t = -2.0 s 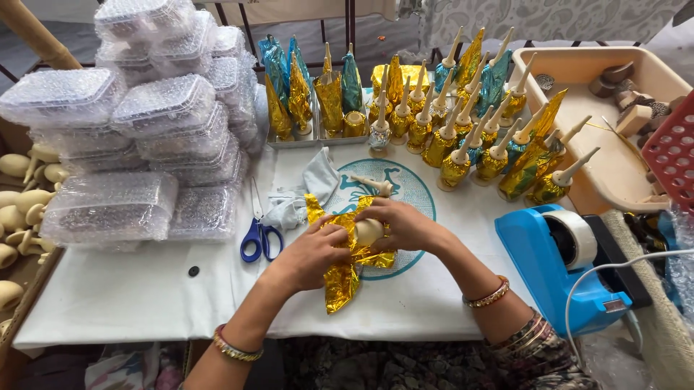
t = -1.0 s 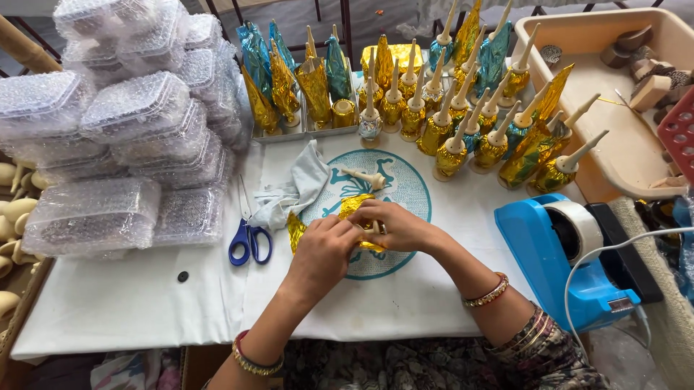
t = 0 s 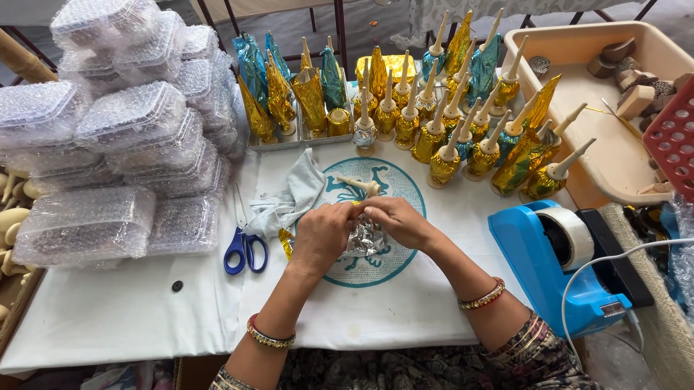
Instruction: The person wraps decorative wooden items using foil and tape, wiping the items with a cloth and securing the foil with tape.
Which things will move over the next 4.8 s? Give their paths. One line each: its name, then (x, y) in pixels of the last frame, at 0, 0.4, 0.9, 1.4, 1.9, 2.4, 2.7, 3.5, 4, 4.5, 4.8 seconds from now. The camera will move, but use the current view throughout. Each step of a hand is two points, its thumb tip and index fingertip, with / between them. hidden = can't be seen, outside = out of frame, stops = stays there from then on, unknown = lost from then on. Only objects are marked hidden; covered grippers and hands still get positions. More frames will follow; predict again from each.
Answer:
gold and silver foil sheet: (362, 233) (357, 232) (343, 231) (329, 242) (326, 243) (331, 246) (329, 243) (343, 251) (348, 253) (339, 247) (335, 238)
pointed wooden spire lid: (362, 185) (362, 185) (362, 185) (354, 188) (345, 197) stops
left hand: (353, 218)/(349, 215) (356, 218)/(347, 210) (355, 255)/(351, 235) (345, 268)/(355, 242) (346, 265)/(351, 244) (341, 262)/(349, 243) (342, 271)/(354, 249) (342, 265)/(343, 226) (339, 262)/(343, 239) (342, 252)/(339, 236) (341, 240)/(333, 223)
right hand: (368, 211)/(357, 208) (355, 246)/(349, 207) (356, 243)/(351, 217) (352, 227)/(350, 206) (353, 231)/(354, 223) (352, 237)/(345, 226) (357, 227)/(352, 220) (354, 248)/(349, 239) (358, 249)/(352, 246) (353, 270)/(347, 237) (345, 252)/(345, 229)

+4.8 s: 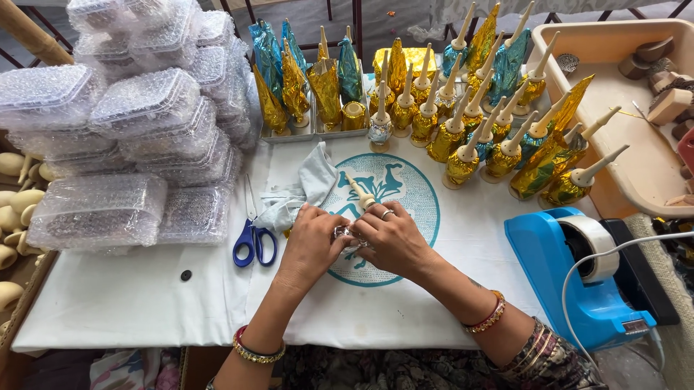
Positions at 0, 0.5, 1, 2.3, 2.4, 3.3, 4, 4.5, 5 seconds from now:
wooden goblet-shaped ornament: hidden (359, 212) (366, 212) (374, 215) (373, 212) (367, 203) (385, 182) (378, 186) (385, 194)
gold and silver foil sheet: (347, 236) (353, 209) (361, 208) (374, 215) (373, 212) (367, 202) (385, 181) (378, 184) (386, 191)
left hand: (353, 238)/(346, 220) (347, 236)/(337, 210) (361, 217)/(349, 212) (366, 225)/(352, 205) (369, 225)/(349, 202) (375, 226)/(357, 179) (390, 202)/(369, 162) (382, 205)/(369, 173) (386, 213)/(379, 180)
right hand: (356, 251)/(357, 227) (358, 230)/(368, 206) (360, 232)/(369, 203) (363, 228)/(378, 202) (364, 228)/(377, 201) (374, 222)/(378, 194) (398, 195)/(391, 179) (393, 207)/(394, 181) (396, 204)/(392, 182)

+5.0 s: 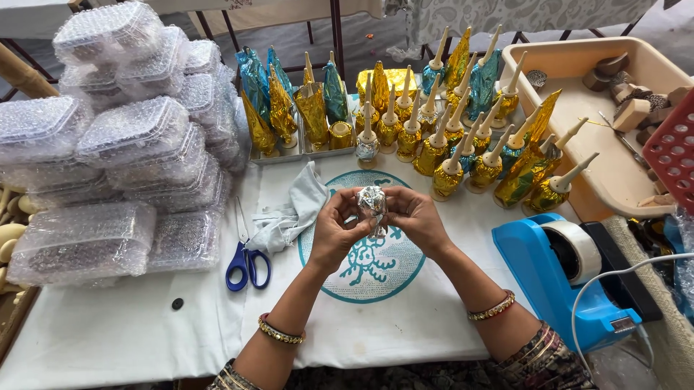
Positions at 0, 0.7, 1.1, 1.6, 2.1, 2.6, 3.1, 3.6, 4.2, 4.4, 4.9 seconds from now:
wooden goblet-shaped ornament: (372, 205) (377, 212) (381, 207) (379, 217) (381, 210) (379, 217) (382, 216) (372, 203) stops
gold and silver foil sheet: (372, 203) (376, 210) (380, 205) (379, 214) (381, 208) (379, 215) (382, 213) (372, 200) stops
left hand: (374, 223)/(365, 193) (368, 229)/(370, 200) (373, 219)/(368, 208) (372, 228)/(369, 225) (374, 222)/(375, 218) (373, 229)/(370, 228) (376, 230)/(369, 222) (372, 218)/(374, 216) (365, 214)/(357, 211) (367, 215)/(369, 216) (369, 214)/(364, 216)
right hand: (382, 214)/(377, 193) (382, 220)/(380, 204) (383, 218)/(377, 200) (382, 228)/(377, 215) (381, 215)/(385, 196) (380, 224)/(376, 217) (378, 226)/(377, 213) (383, 213)/(382, 202) (374, 220)/(380, 191) stops

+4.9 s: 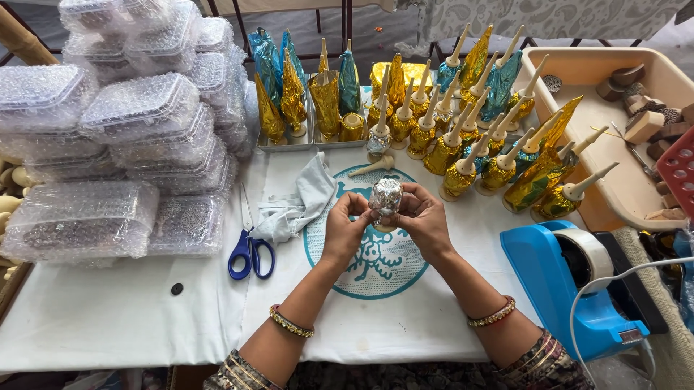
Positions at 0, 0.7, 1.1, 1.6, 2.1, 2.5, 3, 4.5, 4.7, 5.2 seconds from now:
wooden goblet-shaped ornament: (385, 203) (394, 196) (393, 201) (380, 193) (379, 189) (383, 191) stops
gold and silver foil sheet: (385, 198) (394, 190) (393, 196) (380, 187) (378, 184) (383, 186) (383, 183) (388, 181) stops
left hand: (378, 211)/(373, 213) (386, 218)/(388, 211) (386, 216)/(391, 209) (375, 206)/(385, 204) (372, 203)/(387, 199) (377, 206)/(390, 201) (377, 204)/(382, 202) stops
right hand: (385, 216)/(390, 189) (391, 208)/(404, 188) (394, 210)/(403, 192) (394, 210)/(392, 203) (396, 211)/(392, 202) (391, 211)/(392, 208) (387, 209)/(389, 206) (663, 301)/(661, 292) (636, 307)/(638, 311) (659, 312)/(663, 293)

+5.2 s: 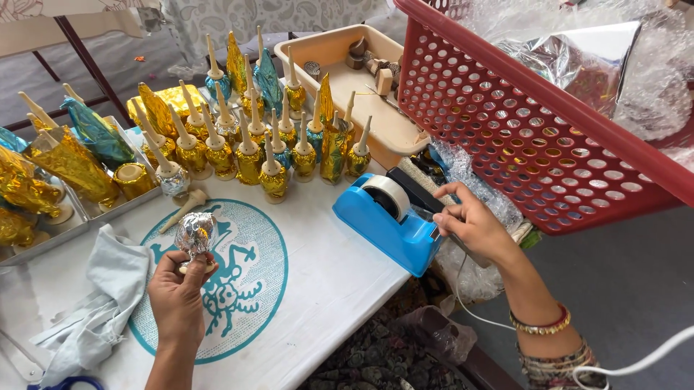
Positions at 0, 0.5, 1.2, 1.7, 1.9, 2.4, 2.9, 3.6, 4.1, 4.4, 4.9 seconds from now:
strip of clear tape: hidden hidden hidden hidden hidden hidden hidden (423, 213) (436, 223) (442, 229) (443, 239)
right hand: (436, 218)/(433, 204) (451, 234)/(449, 218) (438, 231)/(432, 226) (439, 228)/(436, 222) (440, 230)/(434, 227) (437, 228)/(435, 223) (435, 232)/(434, 229) (439, 217)/(441, 220) (445, 222)/(443, 224) (452, 228)/(449, 230) (451, 238)/(451, 241)

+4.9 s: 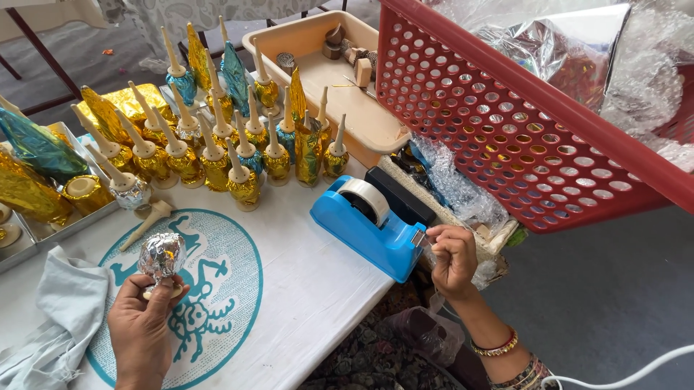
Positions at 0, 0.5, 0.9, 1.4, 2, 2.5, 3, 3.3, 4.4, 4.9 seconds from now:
wooden goblet-shaped ornament: (162, 261) (164, 260) (170, 259) (175, 258) (180, 259) (181, 259) (180, 260) (177, 260) (184, 255) (180, 250)
gold and silver foil sheet: (162, 256) (164, 255) (169, 254) (175, 253) (180, 253) (181, 253) (180, 254) (177, 254) (182, 249) (178, 245)
strip of clear tape: (427, 243) (428, 244) (429, 240) (426, 241) (429, 240) (426, 243) (424, 247) (423, 247) (205, 272) hidden
left hand: (163, 279)/(162, 279) (166, 277)/(170, 278) (173, 276)/(182, 276) (177, 276)/(183, 276) (182, 275)/(189, 274) (183, 277)/(190, 277) (180, 277)/(187, 276) (178, 277)/(184, 277) (183, 275)/(193, 271) (180, 274)/(184, 265)
right hand: (435, 242)/(435, 245) (427, 247)/(429, 250) (437, 247)/(438, 243) (424, 245)/(424, 251) (434, 242)/(433, 235) (426, 243)/(428, 236) (429, 245)/(431, 247) (433, 246)/(434, 244) (227, 270)/(221, 238) (197, 260)/(194, 225)

